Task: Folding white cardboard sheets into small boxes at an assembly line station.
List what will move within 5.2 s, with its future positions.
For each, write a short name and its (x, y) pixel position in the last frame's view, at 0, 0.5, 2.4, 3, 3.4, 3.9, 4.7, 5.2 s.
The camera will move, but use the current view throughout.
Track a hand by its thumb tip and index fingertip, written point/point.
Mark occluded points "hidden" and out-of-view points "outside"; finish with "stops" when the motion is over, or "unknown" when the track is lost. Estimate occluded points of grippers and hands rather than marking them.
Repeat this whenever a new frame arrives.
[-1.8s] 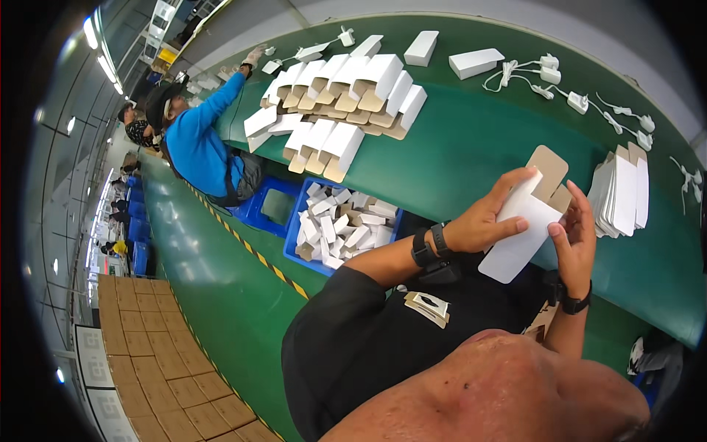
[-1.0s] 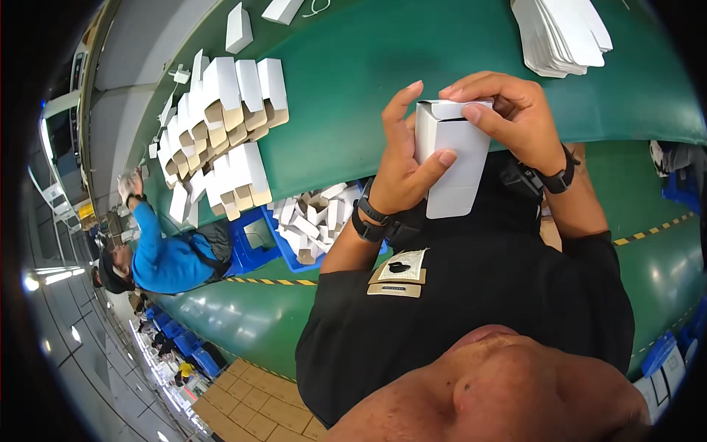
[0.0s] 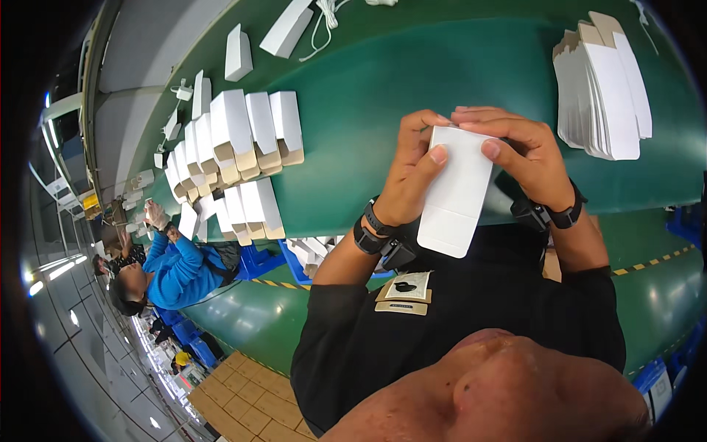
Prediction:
white cardboard box: (455, 188) (328, 14) (232, 89) stops
white cardboard box: hidden (612, 75) (474, 228) (463, 238) (461, 231) (388, 29) outside outside
white cardboard box: hidden hidden (635, 123) (635, 123) (635, 123) (635, 123) (637, 99) (470, 205)
left hand: (443, 153)/(443, 117) (305, 14)/(282, 11) (468, 246)/(460, 178) (464, 243)/(439, 171) (452, 219)/(448, 169) (354, 13)/(337, 10) (488, 160)/(496, 144) (433, 235)/(505, 138)
right hand: (485, 150)/(466, 126) (590, 129)/(607, 80) (509, 234)/(504, 201) (484, 215)/(480, 205) (484, 201)/(476, 189) (624, 161)/(642, 121) (637, 156)/(640, 128) (498, 265)/(504, 251)

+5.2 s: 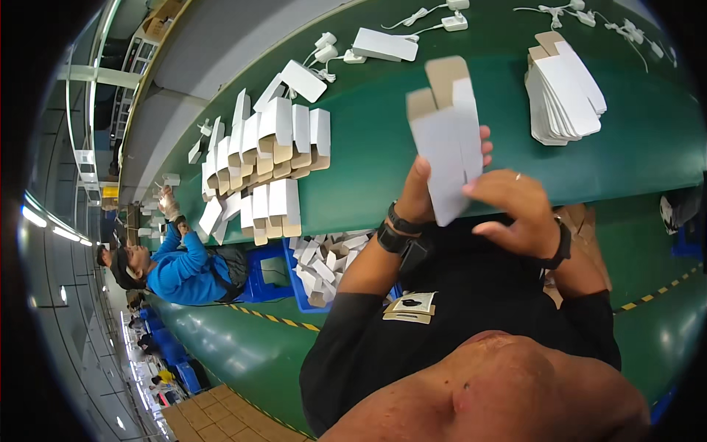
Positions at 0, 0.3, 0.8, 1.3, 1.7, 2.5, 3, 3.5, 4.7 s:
white cardboard box: (447, 144) (461, 188) (448, 184) (450, 179) (459, 177) (472, 146) (344, 60) (329, 58) (319, 68)
left hand: (423, 159)/(476, 124) (462, 217)/(466, 153) (451, 184)/(442, 138) (464, 196)/(428, 140) (468, 203)/(440, 145) (458, 158)/(447, 133) (364, 61)/(342, 60) (350, 55)/(339, 51) (366, 63)/(358, 62)
right hand: (481, 204)/(480, 183) (492, 186)/(498, 165) (482, 166)/(472, 149) (471, 167)/(464, 158) (477, 163)/(471, 159) (487, 156)/(479, 138) (580, 144)/(575, 103) (585, 140)/(578, 104) (582, 138)/(581, 109)

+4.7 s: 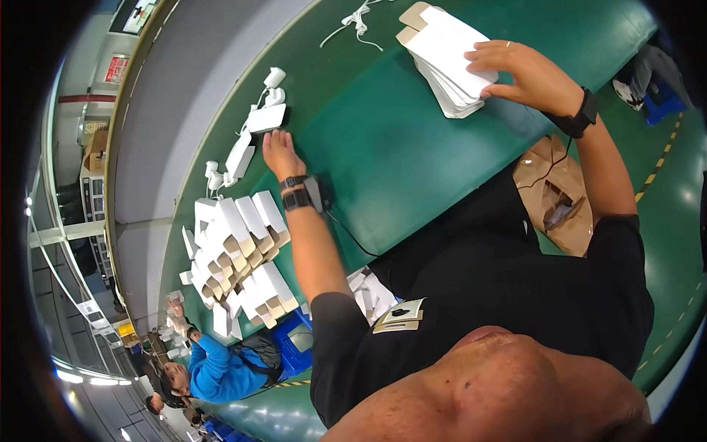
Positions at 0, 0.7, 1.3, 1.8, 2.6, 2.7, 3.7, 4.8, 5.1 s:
white cardboard box: (447, 46) (461, 48) (392, 110) (441, 46) (398, 113) (391, 130) (376, 225) (384, 220) (336, 180)
left hand: (274, 131)/(270, 132) (413, 148)/(417, 131) (371, 114)/(390, 70) (428, 43)/(434, 32) (353, 110)/(425, 60) (354, 140)/(414, 74) (384, 204)/(334, 169) (383, 209)/(361, 184) (307, 166)/(301, 157)
right hand: (491, 90)/(474, 63) (473, 72)/(476, 35) (452, 161)/(446, 100) (462, 17)/outside (426, 40)/(416, 33) (427, 61)/(411, 49) (386, 180)/(374, 175) (400, 195)/(376, 185) (446, 115)/(430, 87)

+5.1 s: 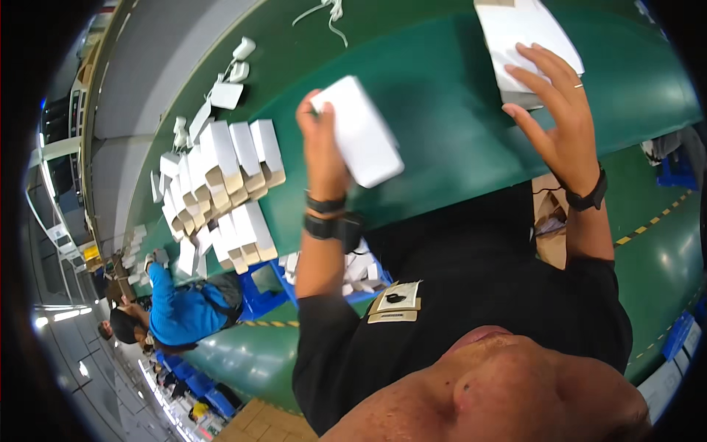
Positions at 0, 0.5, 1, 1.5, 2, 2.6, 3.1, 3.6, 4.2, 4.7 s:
white cardboard box: (358, 129) (293, 36) (225, 86) stops
white cardboard box: (530, 42) (533, 32) (415, 144) (440, 204) (448, 220) (454, 213) (430, 205) (314, 41) (281, 60) (281, 60)
white cardboard box: hidden hidden (558, 66) (558, 66) (558, 66) (558, 66) (558, 66) (558, 66) (528, 46) (458, 218)
left hand: (329, 105)/(323, 93) (275, 56)/(274, 53) (370, 135)/(433, 84) (428, 188)/(396, 121) (433, 190)/(400, 136) (453, 208)/(425, 148) (412, 170)/(405, 140) (288, 58)/(286, 54) (412, 123)/(438, 89) (441, 243)/(458, 143)
right hand: (512, 107)/(512, 73) (538, 73)/(536, 58) (443, 208)/(439, 178) (469, 176)/(466, 139) (474, 165)/(458, 158) (468, 169)/(456, 161) (457, 169)/(440, 147) (544, 97)/(547, 59) (569, 112)/(561, 95) (482, 164)/(492, 142)

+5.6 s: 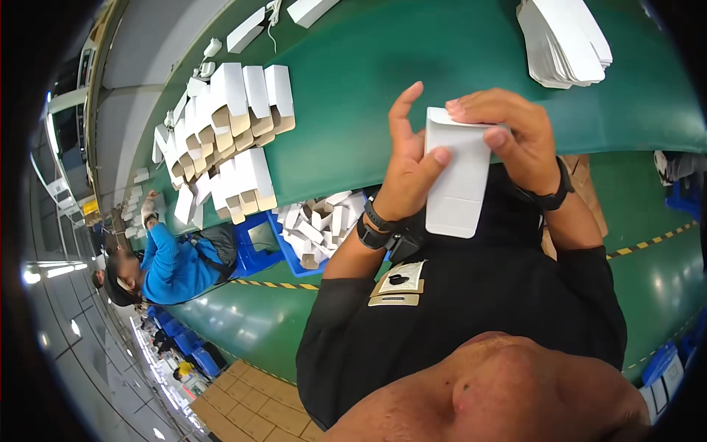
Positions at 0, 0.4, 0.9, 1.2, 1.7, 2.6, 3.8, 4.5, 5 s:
white cardboard box: (457, 171) (467, 162) (468, 141) (480, 118) (492, 108) (271, 20) stops
white cardboard box: (574, 33) (574, 33) (574, 33) (574, 33) (574, 33) (589, 20) (514, 185) (506, 196) (506, 198)
left hand: (451, 148)/(411, 85) (470, 169)/(430, 93) (454, 137)/(441, 100) (464, 118)/(448, 83) (473, 115)/(438, 56) (372, 44)/(362, 27) (498, 225)/(475, 89) (487, 185)/(462, 93) (483, 176)/(475, 119)
right hand: (478, 126)/(467, 99) (479, 123)/(470, 110) (479, 123)/(466, 110) (489, 97)/(474, 85) (512, 83)/(497, 68) (606, 71)/(607, 56) (535, 148)/(531, 131) (536, 172)/(519, 129) (528, 165)/(521, 154)

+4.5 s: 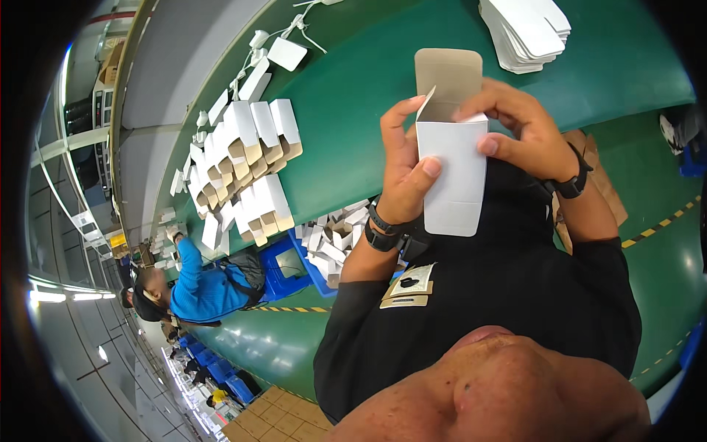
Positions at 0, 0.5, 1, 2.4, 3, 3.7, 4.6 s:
white cardboard box: (452, 166) (455, 169) (456, 169) (441, 108) (309, 27) (286, 37) (286, 37)
white cardboard box: (530, 22) (530, 22) (530, 22) (530, 22) (528, 3) (440, 125) (454, 171)
left hand: (441, 163)/(416, 94) (442, 158)/(431, 113) (442, 145)/(407, 100) (416, 94)/(437, 71) (321, 39)/(316, 39) (407, 146)/(454, 83) (432, 136)/(405, 90)
right hand: (485, 143)/(466, 111) (480, 139)/(478, 133) (478, 138)/(465, 120) (463, 72)/(445, 55) (549, 65)/(546, 29) (491, 112)/(490, 92) (476, 120)/(464, 118)

